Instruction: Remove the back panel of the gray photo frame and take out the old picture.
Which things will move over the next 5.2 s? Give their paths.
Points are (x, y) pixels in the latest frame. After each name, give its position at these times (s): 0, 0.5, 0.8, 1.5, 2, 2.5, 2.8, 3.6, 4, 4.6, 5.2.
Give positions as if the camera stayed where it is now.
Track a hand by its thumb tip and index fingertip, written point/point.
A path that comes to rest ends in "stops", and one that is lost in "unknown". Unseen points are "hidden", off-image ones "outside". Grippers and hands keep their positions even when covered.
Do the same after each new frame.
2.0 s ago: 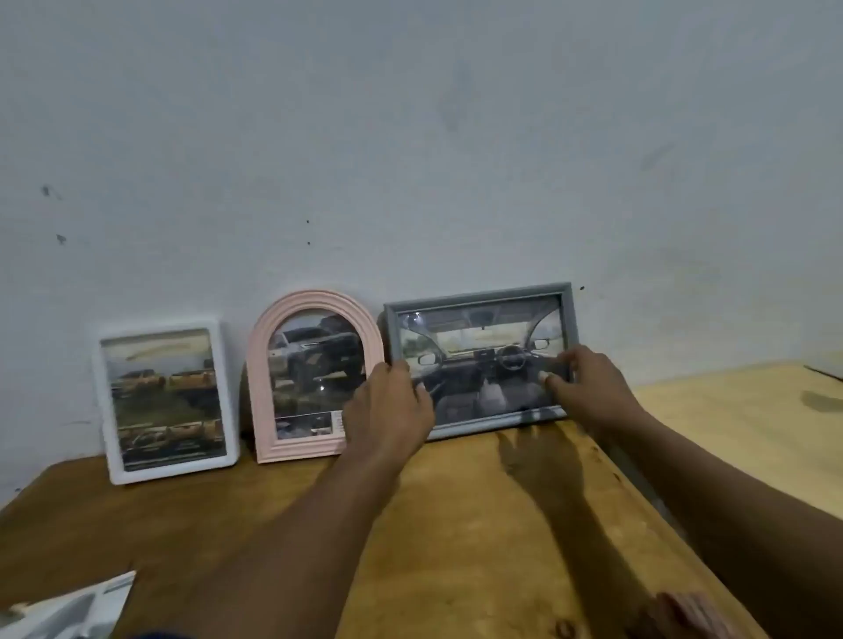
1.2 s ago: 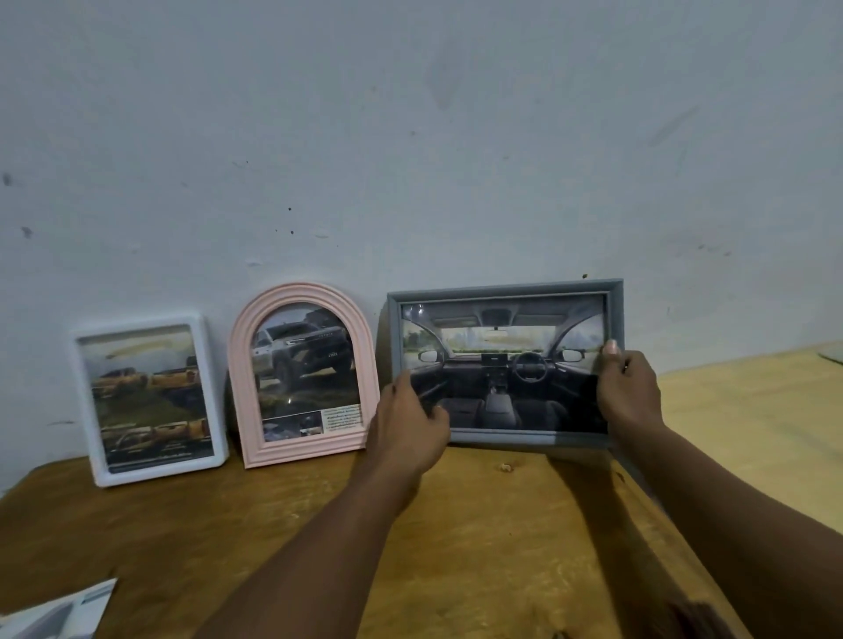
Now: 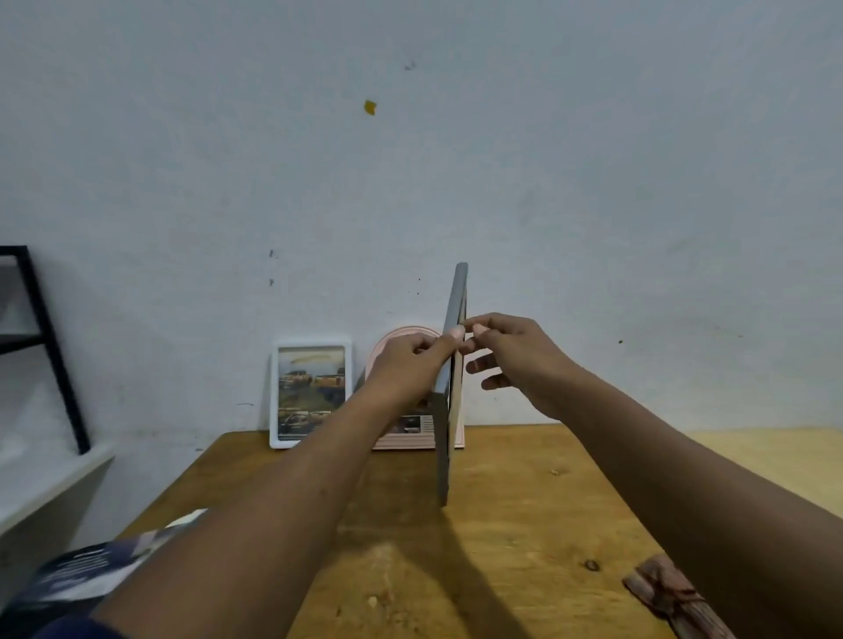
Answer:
gray rectangular photo frame: (450, 375) (419, 440) (445, 496) (449, 511) (440, 521) (413, 516) stops
brown back panel: (460, 382) (422, 430) (447, 483) (452, 503) (445, 503) (408, 456) (407, 460) (480, 634) outside outside outside
car print with dashboard photo and purple advert: (446, 409) (381, 441) (369, 525) (421, 522) stops
left hand: (458, 323)/(459, 342) (359, 393)/(366, 415) (346, 489)/(354, 503) (346, 548)/(346, 539) (331, 547)/(334, 538) (318, 486)/(335, 489) (340, 445)/(349, 443) outside/(345, 615) (366, 620)/(348, 579) (360, 613)/(346, 585) (308, 558)/(318, 528)
right hand: (478, 324)/(459, 328) (424, 410)/(426, 399) (382, 529)/(399, 502) (362, 559)/(394, 520) (351, 514)/(374, 522) (357, 466)/(384, 464) (365, 465)/(386, 466) (535, 586)/(577, 570) (525, 604)/(565, 575) (510, 588)/(544, 562) (363, 554)/(370, 524)

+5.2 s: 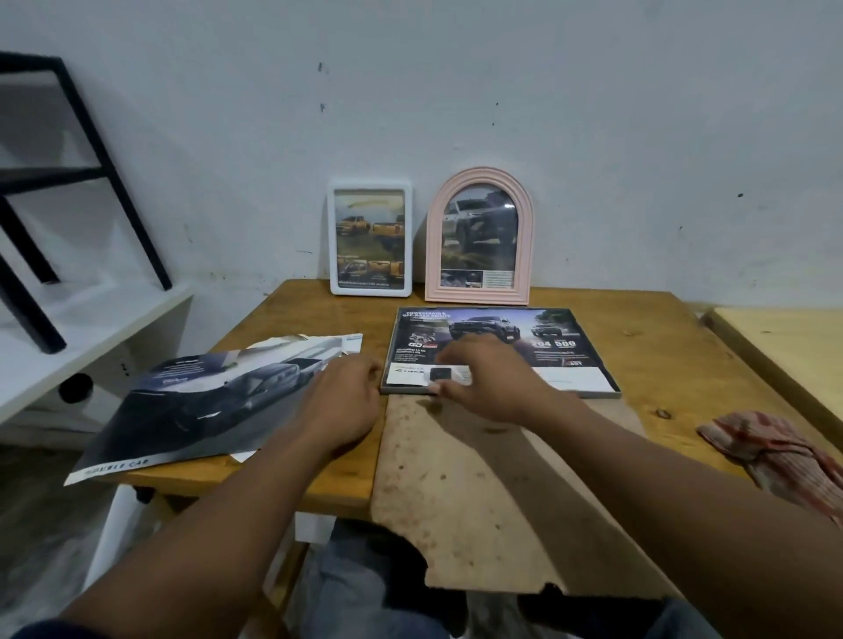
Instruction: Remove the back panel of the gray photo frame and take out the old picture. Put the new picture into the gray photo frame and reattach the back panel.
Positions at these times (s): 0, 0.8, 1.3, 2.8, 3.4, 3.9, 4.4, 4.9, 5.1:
car print with dashboard photo and purple advert: (498, 347) (487, 344) (504, 323) (526, 292) (708, 340) (674, 348) (680, 344) (673, 345) (673, 345)
left hand: (378, 381)/(386, 358) (364, 374)/(380, 358) (405, 281)/(410, 314) (430, 275)/(436, 281) (622, 329)/(616, 318) (627, 371)/(599, 361) (613, 365)/(590, 356) (404, 336)/(392, 316) (281, 360)/(270, 346)
right hand: (431, 381)/(436, 359) (406, 345)/(409, 354) (436, 299)/(435, 305) (635, 308)/(632, 299) (815, 319)/(804, 300) (736, 349)/(734, 319) (649, 368)/(652, 353) (438, 336)/(442, 333) (338, 369)/(355, 374)

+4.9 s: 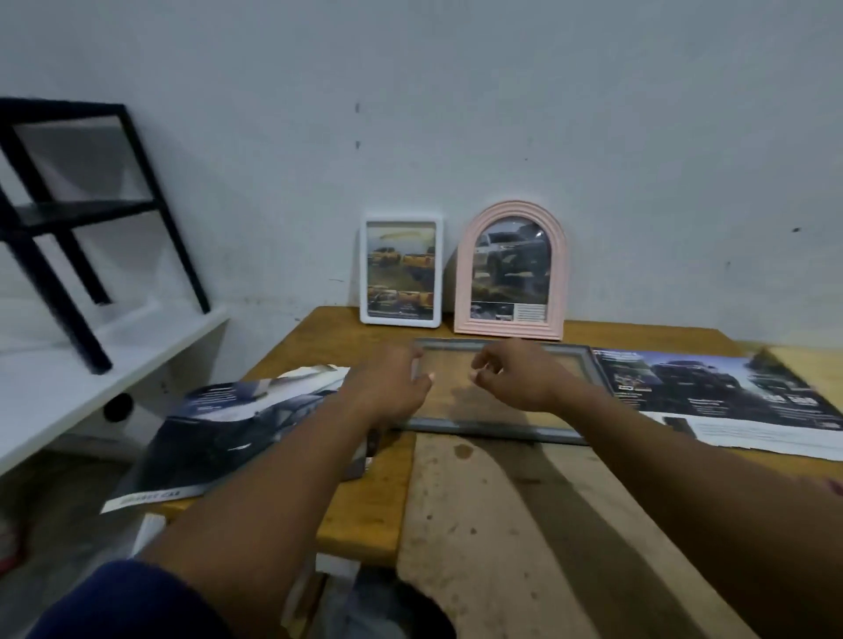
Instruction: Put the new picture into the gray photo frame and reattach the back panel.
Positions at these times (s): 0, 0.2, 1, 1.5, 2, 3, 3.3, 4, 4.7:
brown back panel: (580, 547) (580, 547) (580, 547) (580, 547) (580, 547) (580, 547) (580, 547) (580, 547) (560, 530)
gray Hilux double cab print: (237, 435) (285, 434) (311, 410) (458, 335) (503, 397) (499, 391) (499, 389) (503, 385) (446, 390)
left hand: (435, 373)/(423, 350) (312, 393)/(302, 376) (184, 401)/(187, 379) (352, 319)/(354, 307) (429, 370)/(428, 362) (420, 380)/(420, 374) (432, 383)/(423, 358) (457, 395)/(435, 362) (450, 422)/(425, 389)
right hand: (469, 374)/(473, 370) (368, 405)/(385, 410) (359, 374)/(366, 385) (555, 308)/(561, 327) (599, 384)/(610, 378) (534, 398)/(541, 382) (535, 387)/(546, 366) (540, 388)/(554, 374) (630, 445)/(659, 429)

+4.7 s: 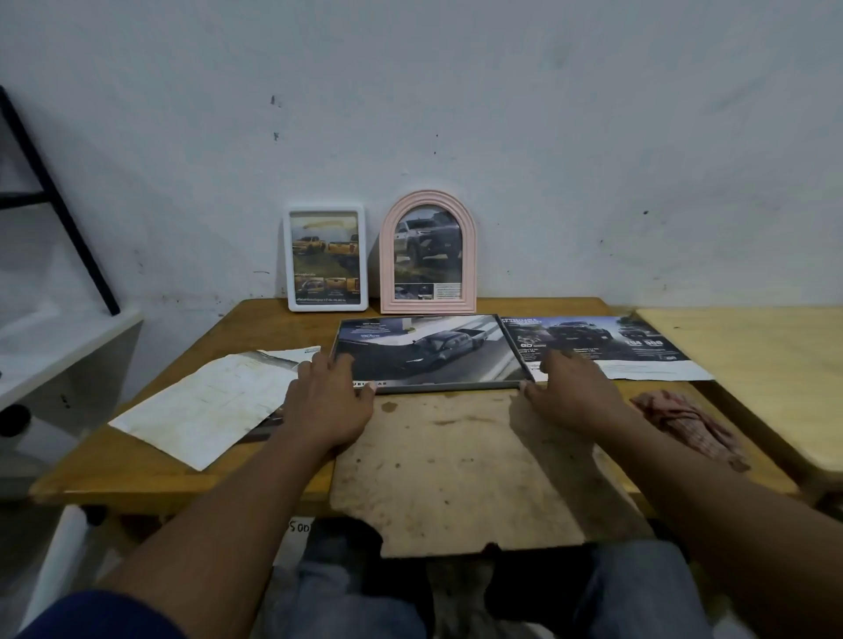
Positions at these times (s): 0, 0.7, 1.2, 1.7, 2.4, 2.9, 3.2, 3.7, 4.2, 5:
brown back panel: (474, 464) (470, 463) (439, 347) (425, 345) (427, 356) (430, 358) (429, 359) (434, 361) (429, 363) (432, 369)
left hand: (374, 383)/(351, 358) (358, 404)/(347, 420) (359, 329)/(343, 306) (377, 335)/(362, 313) (385, 340)/(362, 329) (380, 347)/(364, 333) (386, 350)/(369, 340) (393, 349)/(370, 340) (402, 336)/(377, 321) (409, 332)/(393, 319)
right hand: (522, 382)/(545, 370) (542, 402)/(586, 383) (492, 318)/(518, 307) (473, 324)/(487, 320) (465, 336)/(483, 329) (458, 341)/(463, 339) (445, 338)/(456, 327) (442, 337)/(456, 327) (443, 338)/(456, 323) (441, 335)/(448, 327)

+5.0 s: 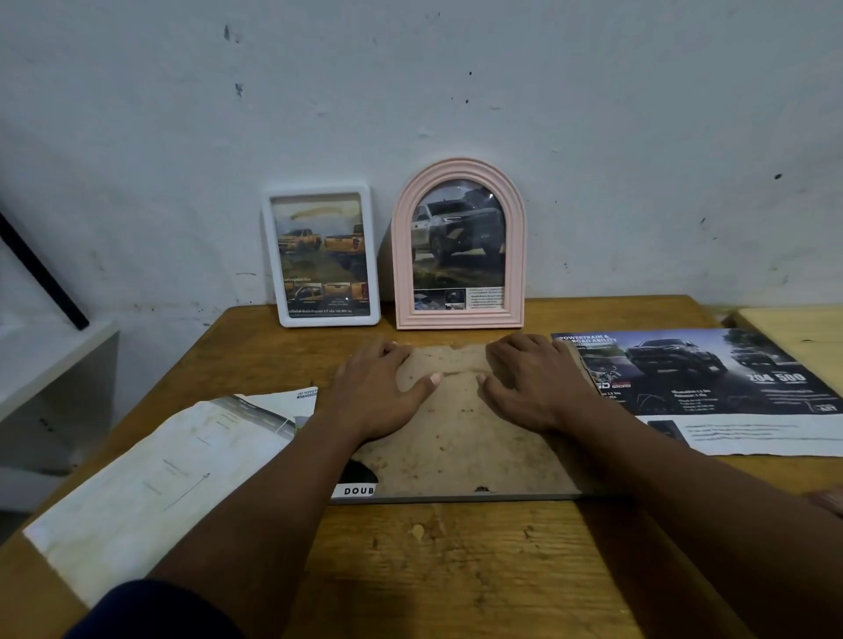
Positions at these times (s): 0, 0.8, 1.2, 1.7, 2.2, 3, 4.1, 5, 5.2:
gray rectangular photo frame: (468, 424) (468, 424) (468, 424) (468, 424) (468, 424) (468, 424) (455, 389) (480, 393) (514, 425)
gray Hilux double cab print: (356, 481) (356, 481) (356, 481) (356, 481) hidden hidden hidden (480, 390) (513, 423)
left hand: (435, 372)/(413, 344) (440, 386)/(419, 344) (435, 381)/(418, 350) (465, 391)/(449, 353) (473, 385)/(451, 348) (475, 389)/(449, 350) (587, 339)/(560, 315) (301, 345)/(308, 361) (325, 374)/(339, 410)
right hand: (481, 376)/(488, 355) (484, 383)/(500, 353) (502, 383)/(523, 365) (503, 388)/(516, 360) (499, 379)/(514, 361) (545, 375)/(553, 357) (651, 294)/(622, 301) (641, 362)/(614, 388) (655, 344)/(647, 394)

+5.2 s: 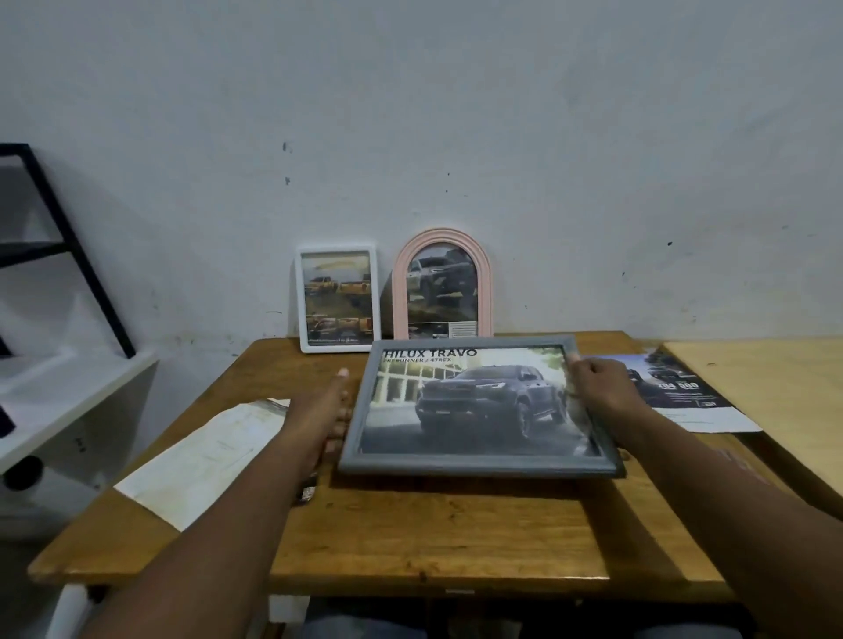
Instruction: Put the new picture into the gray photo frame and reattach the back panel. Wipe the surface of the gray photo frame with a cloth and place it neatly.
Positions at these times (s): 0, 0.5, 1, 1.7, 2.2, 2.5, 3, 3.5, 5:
gray rectangular photo frame: (478, 404) (475, 433) (467, 437) stops
gray Hilux double cab print: (477, 402) (474, 430) (466, 435) stops
red checkered cloth: (739, 479) (739, 479) (739, 479) (592, 408) (403, 389) (398, 423) (518, 406) (398, 415) (448, 467)
left hand: (346, 368)/(354, 398) (404, 429)/(393, 415) (475, 447)/(454, 412) (399, 415)/(384, 392) (367, 424)/(365, 395) (370, 422)/(371, 395) (373, 424)/(370, 398) (360, 407)/(372, 397) (374, 416)/(370, 404)
right hand: (574, 350)/(570, 384) (556, 384)/(564, 406) (604, 436)/(608, 412) (594, 380)/(582, 396) (391, 386)/(387, 383) (387, 411)/(377, 389) (500, 405)/(509, 388) (380, 444)/(387, 403) (476, 470)/(436, 461)

